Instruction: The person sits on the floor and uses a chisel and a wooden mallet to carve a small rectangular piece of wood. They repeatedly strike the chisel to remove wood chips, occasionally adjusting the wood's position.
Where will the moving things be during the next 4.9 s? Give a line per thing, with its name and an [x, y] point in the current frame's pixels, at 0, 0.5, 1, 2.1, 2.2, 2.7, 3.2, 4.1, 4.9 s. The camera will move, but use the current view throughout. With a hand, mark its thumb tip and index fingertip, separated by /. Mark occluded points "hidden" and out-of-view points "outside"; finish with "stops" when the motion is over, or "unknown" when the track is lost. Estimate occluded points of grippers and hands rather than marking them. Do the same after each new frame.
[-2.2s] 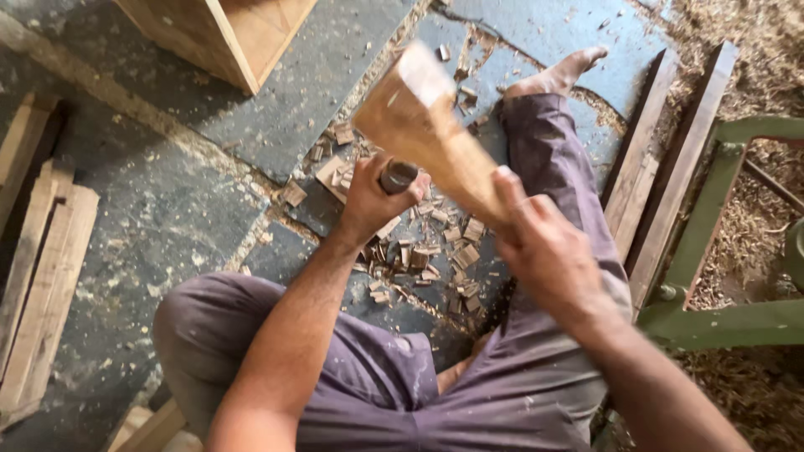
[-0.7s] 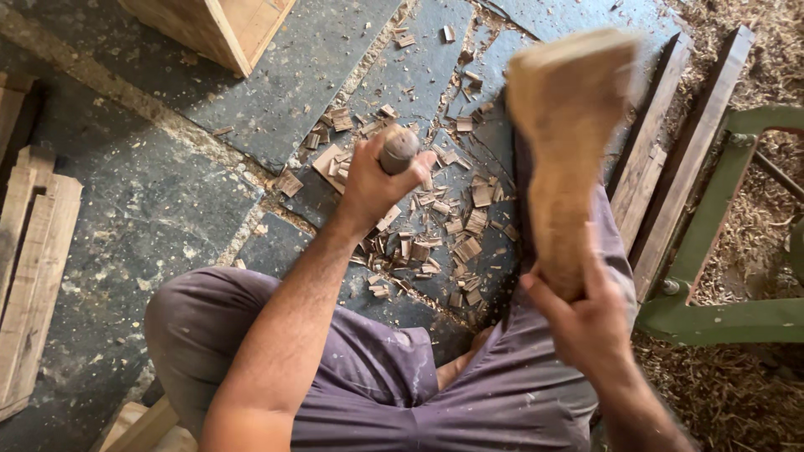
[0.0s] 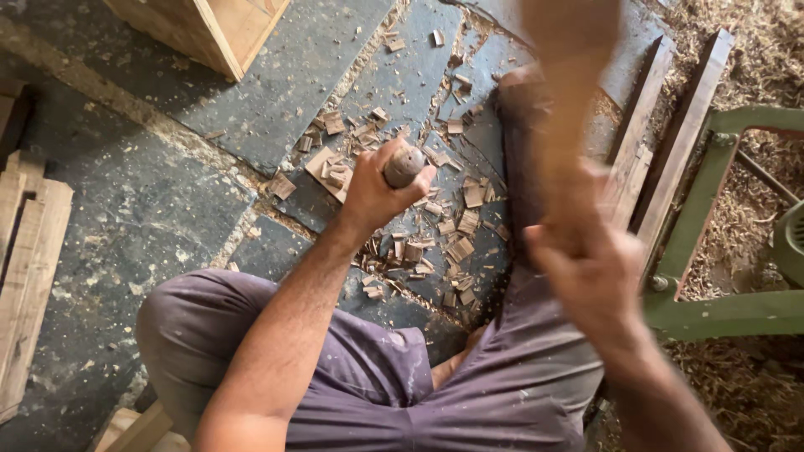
wooden mallet: [568, 113] [452, 141] [459, 145] [470, 169] [501, 165] [432, 204] [495, 178] [459, 187] [459, 187]
chisel with wooden handle: [401, 168] [396, 177] [398, 180] [347, 170] [328, 150] [361, 173] [389, 194] [409, 231] [407, 264]
long narrow wooden plank: hidden hidden hidden hidden [298, 269] [298, 269] [298, 269] [298, 269] [289, 289]
left hand: [431, 175]/[418, 171] [428, 178]/[412, 176] [426, 185]/[415, 180] [376, 144]/[366, 158] [364, 136]/[353, 149] [408, 172]/[397, 182] [415, 190]/[400, 196] [366, 268]/[342, 216] [329, 282]/[305, 258]
right hand: [537, 235]/[575, 172] [506, 238]/[518, 204] [500, 245]/[517, 173] [488, 264]/[517, 196] [494, 262]/[533, 197] [498, 269]/[500, 214] [512, 263]/[544, 204] [417, 267]/[419, 222] [428, 287]/[416, 255]

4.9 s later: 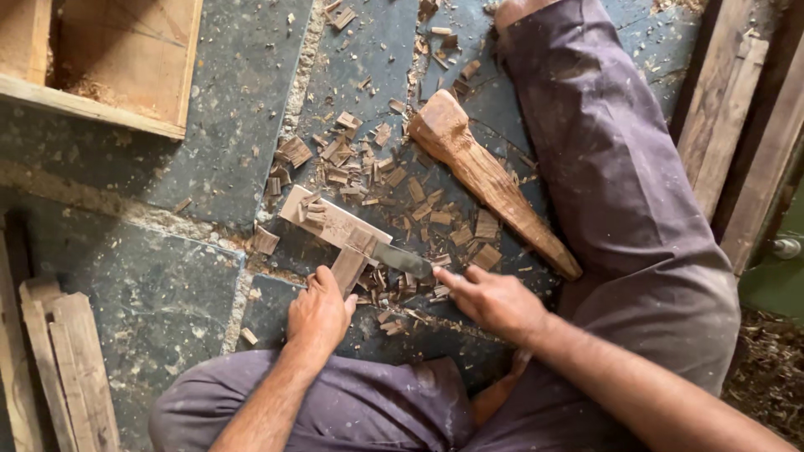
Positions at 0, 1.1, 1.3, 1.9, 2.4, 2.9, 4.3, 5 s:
chisel with wooden handle: [433, 271] [413, 256] [441, 214] [439, 254] [413, 249] [423, 258] [416, 237] [412, 308]
long narrow wooden plank: [344, 271] [347, 260] [349, 248] [352, 230] [268, 362] [317, 269] stops
left hand: [355, 298]/[325, 281] [356, 289]/[325, 271] [354, 280]/[323, 264] [346, 255]/[327, 241] [181, 352]/[138, 342] [250, 401]/[232, 385] [144, 414]/[127, 405] [430, 373]/[429, 351]
right hand: [458, 301]/[438, 266] [427, 285]/[415, 253] [447, 246]/[448, 209] [375, 306]/[369, 280] [408, 314]/[402, 289] [422, 337]/[417, 309] [433, 283]/[436, 248] [419, 290]/[389, 292]

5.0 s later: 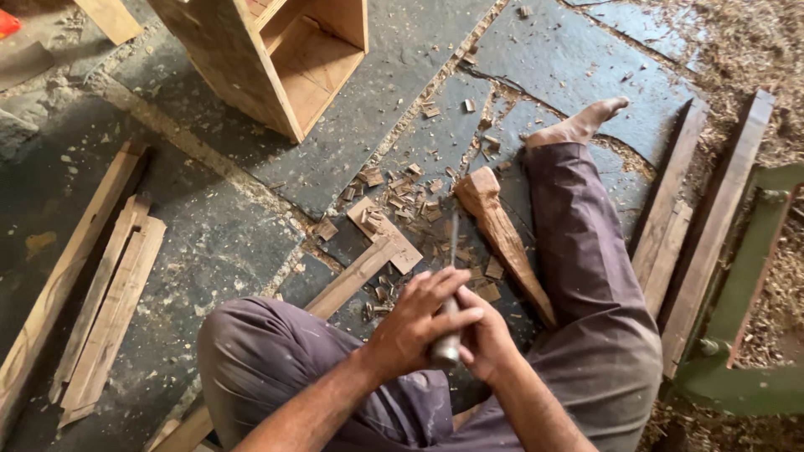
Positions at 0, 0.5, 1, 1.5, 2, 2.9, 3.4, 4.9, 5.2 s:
wooden mallet: [501, 236] [494, 218] [496, 235] [494, 237] [492, 239] [495, 239] [499, 227] [646, 77] [413, 200]
chisel with wooden handle: [450, 308] [341, 169] [328, 173] [354, 229] [366, 251] [354, 245] [356, 245] [366, 225] [361, 227]
left hand: [460, 355]/[474, 311] [377, 161]/[362, 154] [362, 170]/[336, 147] [386, 226]/[372, 215] [387, 258]/[377, 244] [375, 242]/[359, 235] [381, 238]/[371, 235] [399, 226]/[389, 229] [396, 229]/[387, 218]
right hand: [464, 286]/[437, 286] [509, 271]/[518, 253] [509, 287]/[528, 252] [506, 291]/[523, 262] [505, 292]/[521, 271] [506, 290]/[527, 261] [516, 279]/[531, 252] [484, 213]/[493, 167] [466, 250]/[461, 179]

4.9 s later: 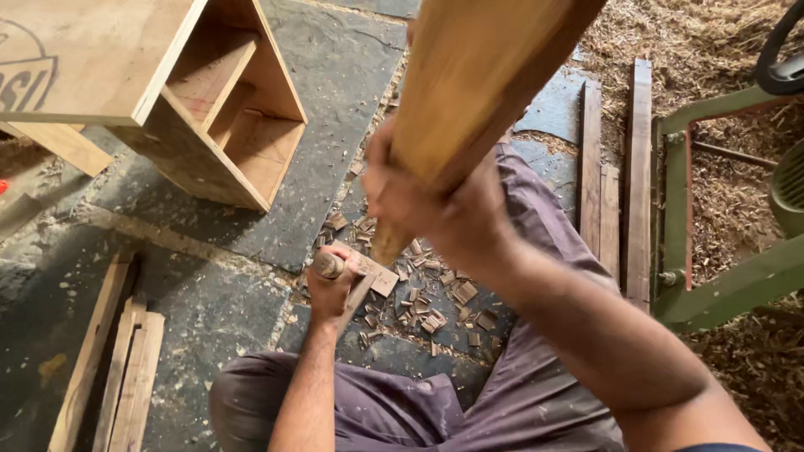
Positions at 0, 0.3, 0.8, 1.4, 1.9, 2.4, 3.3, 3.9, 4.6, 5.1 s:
wooden mallet: [471, 88] [355, 229] [353, 254] [350, 240] [359, 235] [420, 190] [556, 129] [593, 135] [537, 142] [621, 199]
chisel with wooden handle: [329, 266] [325, 269] hidden hidden [328, 261] [338, 260] [354, 251] [359, 253] [351, 250] [343, 245]
left hand: [356, 258]/[349, 263] [354, 260]/[344, 253] [348, 249]/[341, 255] [346, 258]/[346, 243] [355, 253]/[348, 256] [363, 249]/[357, 254] [377, 251]/[371, 253] [382, 249]/[373, 253] [376, 246]/[368, 250] [371, 243]/[365, 249]
right hand: [381, 208]/[380, 174] [406, 254]/[381, 198] [408, 247]/[372, 211] [405, 257]/[377, 207] [416, 276]/[394, 220] [439, 270]/[450, 203] [440, 231]/[444, 219] [413, 247]/[403, 209] [480, 257]/[488, 239] [612, 225]/[571, 228]

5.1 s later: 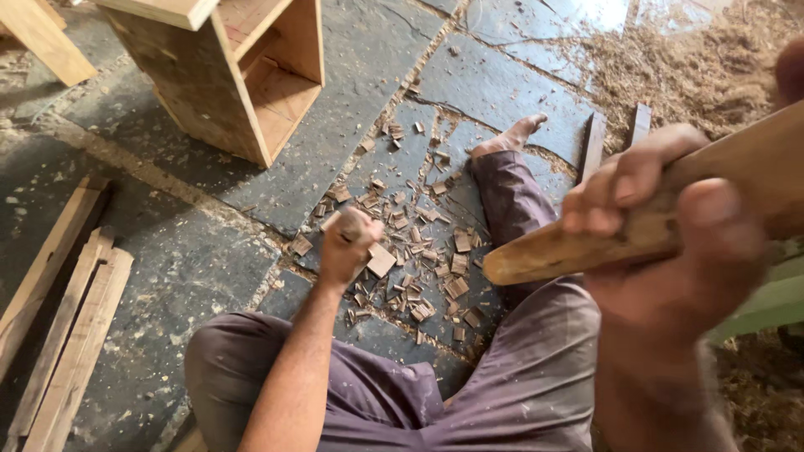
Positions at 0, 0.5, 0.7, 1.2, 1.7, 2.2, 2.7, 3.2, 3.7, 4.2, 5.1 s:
wooden mallet: [703, 188] [439, 209] [502, 171] [558, 157] [663, 145] [395, 230] [489, 155] [630, 125] [401, 191] [627, 166] [641, 163]
chisel with wooden handle: [350, 229] [344, 235] [333, 232] [347, 232] [359, 232] [357, 228] [354, 225] [353, 222] [344, 221] [357, 224] [361, 224]
left hand: [379, 231]/[372, 236] [371, 228]/[362, 233] [362, 222]/[353, 226] [375, 230]/[367, 233] [384, 233]/[378, 236] [383, 233]/[382, 228] [377, 222]/[369, 228] [376, 226]/[369, 223] [368, 222]/[362, 224] [380, 225]/[370, 227] [383, 226]/[375, 228]
right hand: [688, 212]/[650, 212] [460, 280]/[479, 221] [482, 260]/[519, 206] [499, 251]/[517, 234] [550, 221]/[553, 209] [448, 281]/[443, 221] [468, 249]/[497, 192] [539, 191]/[540, 185] [441, 254]/[443, 192] [551, 177]/[559, 158] [564, 187]/[563, 185]

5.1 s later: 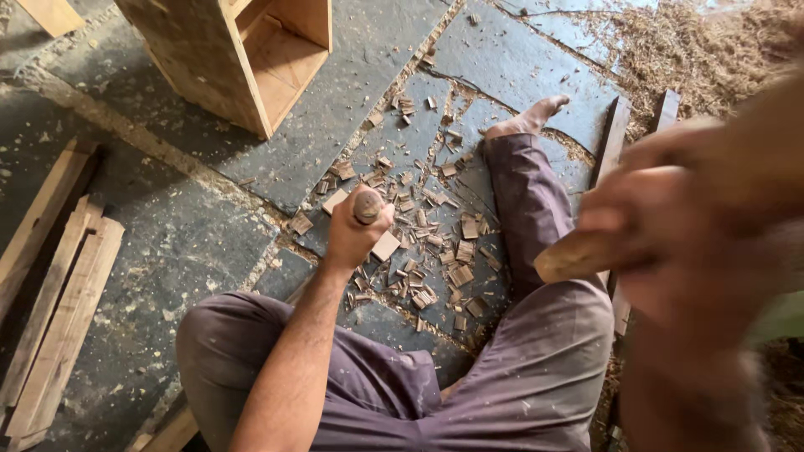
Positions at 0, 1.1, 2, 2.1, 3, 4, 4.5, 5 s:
wooden mallet: [722, 182] [415, 211] [398, 181] [438, 157] [535, 132] [430, 210] [444, 248] [444, 248]
chisel with wooden handle: [367, 207] [374, 225] [356, 210] [346, 206] [343, 206] [322, 222] [379, 249] [420, 244]
left hand: [390, 211]/[381, 212] [399, 225]/[396, 216] [379, 211]/[374, 209] [372, 206]/[365, 207] [368, 209]/[360, 209] [355, 209]/[347, 210] [388, 235]/[386, 236] [134, 380]/[129, 362]
right hand: [620, 199]/[617, 196] [472, 252]/[466, 200] [448, 246]/[453, 184] [451, 242]/[472, 180] [477, 241]/[497, 205] [440, 278]/[461, 235] [396, 301]/[401, 268] [395, 319]/[391, 286]

